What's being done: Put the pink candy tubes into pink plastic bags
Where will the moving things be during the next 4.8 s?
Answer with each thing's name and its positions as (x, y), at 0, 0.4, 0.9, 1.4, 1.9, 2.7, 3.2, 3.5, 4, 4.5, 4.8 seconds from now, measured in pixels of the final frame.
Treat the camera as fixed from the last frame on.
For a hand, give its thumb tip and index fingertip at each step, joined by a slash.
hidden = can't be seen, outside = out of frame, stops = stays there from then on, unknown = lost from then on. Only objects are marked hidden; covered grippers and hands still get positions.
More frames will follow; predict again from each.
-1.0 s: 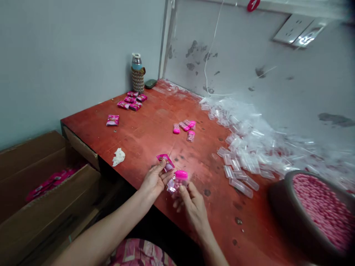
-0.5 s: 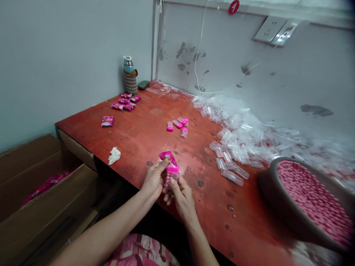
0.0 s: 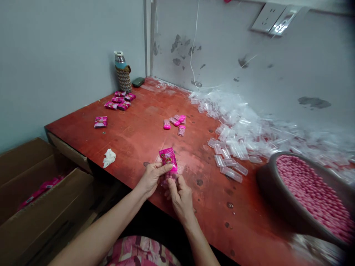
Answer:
pink printed plastic bag: (168, 159) (172, 162) (166, 165) (50, 176) hidden hidden hidden hidden hidden hidden hidden
pink candy tube: (181, 130) (181, 130) (181, 130) (181, 130) (181, 130) (180, 128) (175, 160) (172, 175) (178, 176) (177, 173) (174, 174)
pink printed plastic bag: hidden hidden hidden (169, 175) (172, 172) (157, 163) (152, 157) (165, 160) (174, 162) (176, 163) (169, 164)
left hand: (172, 166)/(171, 170) (175, 169)/(174, 176) (171, 174)/(172, 179) (141, 168)/(142, 158) (167, 174)/(171, 167) (159, 166)/(157, 171) (150, 157)/(151, 158) (165, 161)/(164, 164) (177, 169)/(177, 172) (178, 171)/(178, 177) (175, 168)/(174, 171)

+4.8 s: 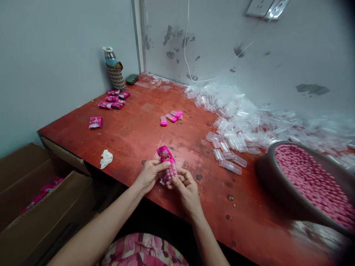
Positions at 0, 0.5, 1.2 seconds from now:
pink printed plastic bag: (166, 160) (165, 163) (48, 160)
left hand: (172, 164)/(172, 167) (170, 166)/(172, 171) (69, 163)/(89, 155)

